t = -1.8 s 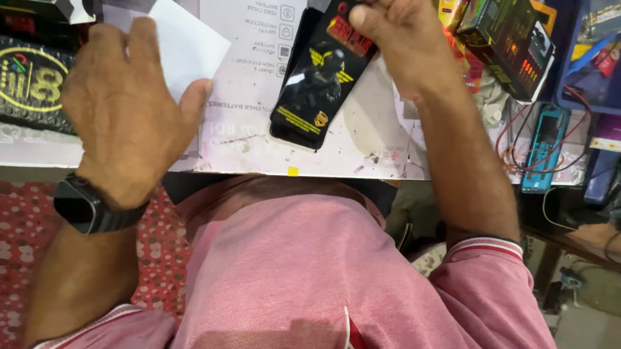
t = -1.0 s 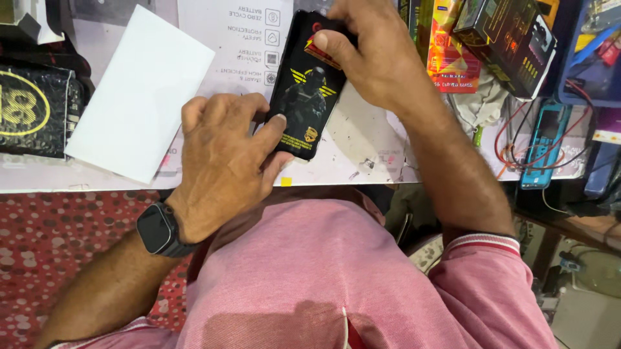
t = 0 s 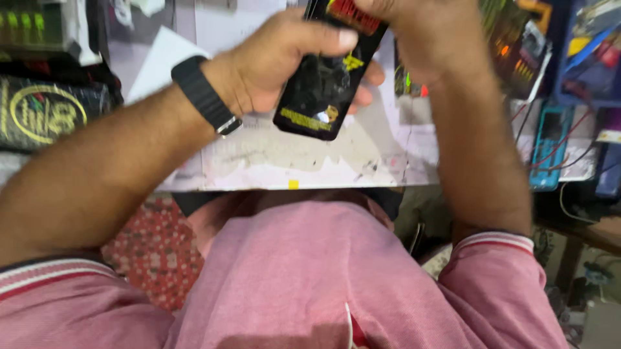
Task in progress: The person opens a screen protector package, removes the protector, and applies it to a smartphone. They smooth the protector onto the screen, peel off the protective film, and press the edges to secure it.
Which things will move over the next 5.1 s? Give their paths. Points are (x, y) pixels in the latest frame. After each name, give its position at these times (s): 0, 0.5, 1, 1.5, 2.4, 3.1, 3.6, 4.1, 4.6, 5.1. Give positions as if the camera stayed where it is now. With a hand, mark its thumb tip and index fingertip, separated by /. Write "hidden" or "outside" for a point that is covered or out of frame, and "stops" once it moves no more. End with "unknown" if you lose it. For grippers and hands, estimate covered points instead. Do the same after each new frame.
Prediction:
black printed screen protector: (328, 64) (332, 48) (337, 73) (340, 74) (332, 67) stops
black smartphone: (328, 66) (332, 50) (336, 77) (338, 78) (332, 71) stops
left hand: (341, 34)/(368, 37) (334, 51)/(360, 38) (327, 95)/(353, 76) (329, 91)/(368, 67) (335, 62)/(355, 57) (335, 48)/(359, 56) stops

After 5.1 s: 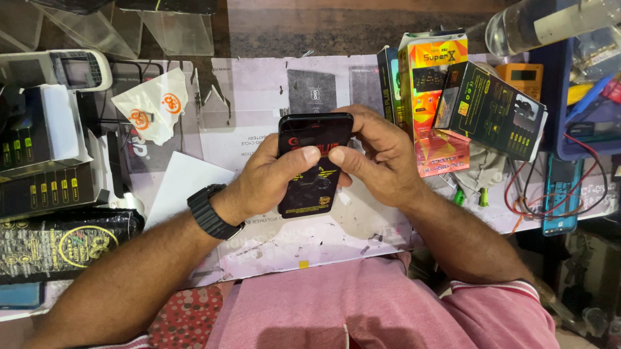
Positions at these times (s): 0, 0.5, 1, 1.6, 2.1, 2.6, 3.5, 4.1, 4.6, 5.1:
left hand: (312, 149)/(342, 144) (312, 149)/(341, 144) (311, 148)/(341, 140) (311, 165)/(340, 139) (311, 165)/(338, 142) (311, 158)/(338, 141) (312, 155)/(338, 139) (312, 156)/(339, 138) (311, 155)/(339, 141) (310, 167)/(338, 145)

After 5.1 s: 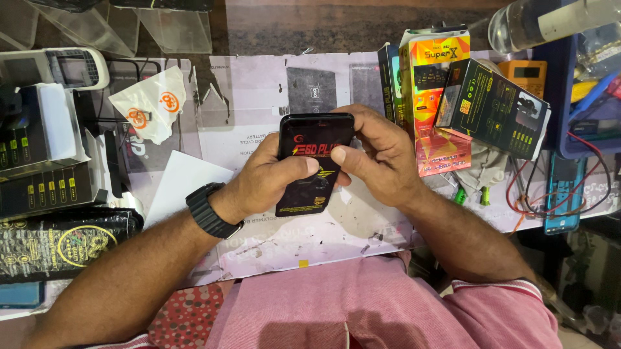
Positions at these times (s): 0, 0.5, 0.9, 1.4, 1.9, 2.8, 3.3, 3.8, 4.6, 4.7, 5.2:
left hand: (311, 165)/(339, 142) (311, 165)/(339, 143) (312, 165)/(338, 143) (313, 157)/(339, 142) (311, 152)/(338, 142) (318, 175)/(340, 158) (322, 177)/(340, 161) (321, 178)/(340, 164) (313, 155)/(341, 153) stops
right hand: (339, 152)/(331, 138) (338, 152)/(331, 137) (338, 152)/(330, 138) (340, 148)/(331, 138) (339, 145)/(331, 140) (342, 159)/(331, 152) (345, 163)/(368, 118) (335, 168)/(345, 140) (340, 155)/(345, 114) stops

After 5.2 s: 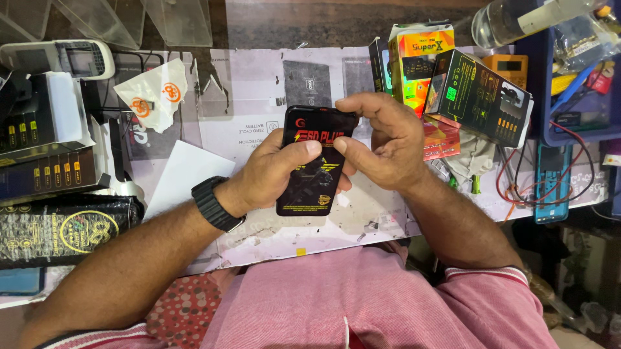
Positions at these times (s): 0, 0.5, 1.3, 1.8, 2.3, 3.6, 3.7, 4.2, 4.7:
left hand: (314, 142)/(342, 141) (322, 158)/(345, 156) (324, 173)/(342, 149) (319, 176)/(336, 159) (319, 175)/(338, 161) (321, 175)/(339, 166) (321, 174)/(339, 161) (314, 174)/(342, 144) (313, 174)/(342, 145)
right hand: (341, 142)/(345, 103) (339, 149)/(341, 120) (340, 157)/(347, 128) (332, 160)/(345, 128) (331, 159)/(347, 130) (338, 155)/(343, 130) (336, 155)/(343, 127) (333, 155)/(347, 126) (335, 156)/(353, 128)

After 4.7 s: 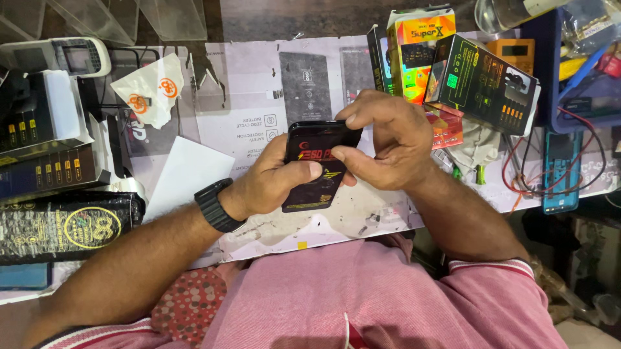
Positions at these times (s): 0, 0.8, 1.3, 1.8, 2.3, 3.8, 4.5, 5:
black printed screen protector: (318, 166) (319, 159) (320, 159) (320, 161) (298, 123) (288, 127) (288, 127) (303, 131)
black smartphone: (318, 164) (319, 157) (320, 157) (320, 159) (298, 121) (288, 125) (287, 125) (303, 123)
left hand: (316, 169)/(345, 139) (321, 162)/(334, 154) (321, 163)/(332, 151) (323, 163)/(335, 146) (302, 123)/(312, 117) (278, 140)/(311, 70) (278, 136)/(310, 72) (295, 159)/(321, 97)
right hand: (338, 150)/(356, 122) (343, 143)/(362, 105) (342, 144)/(359, 106) (341, 145)/(359, 106) (338, 139)/(343, 111) (324, 140)/(317, 133) (324, 137)/(322, 134) (328, 134)/(316, 125)

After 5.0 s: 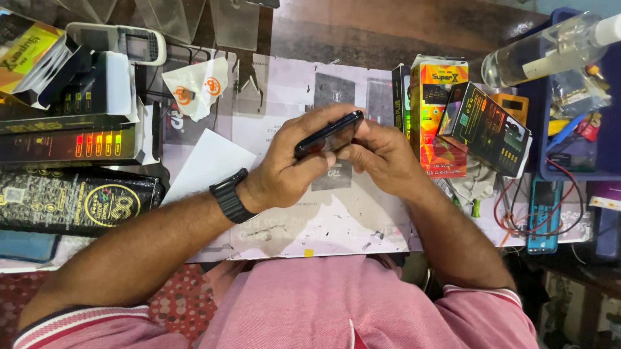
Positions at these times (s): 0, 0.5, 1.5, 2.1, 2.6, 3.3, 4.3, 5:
black printed screen protector: (328, 142) (338, 147) hidden hidden hidden (329, 140) (330, 175) (331, 173)
black smartphone: (329, 136) (339, 144) (354, 179) (356, 185) (350, 179) (329, 134) (332, 168) (333, 166)
left hand: (321, 158)/(354, 111) (325, 164)/(360, 116) (357, 176)/(375, 138) (363, 182)/(381, 148) (357, 175)/(372, 145) (319, 154)/(351, 113) (317, 185)/(359, 162) (319, 180)/(358, 160)
right hand: (343, 152)/(334, 144) (346, 145)/(343, 144) (347, 150)/(341, 122) (342, 157)/(341, 121) (344, 148)/(350, 115) (341, 145)/(346, 133) (311, 204)/(339, 166) (315, 202)/(342, 165)

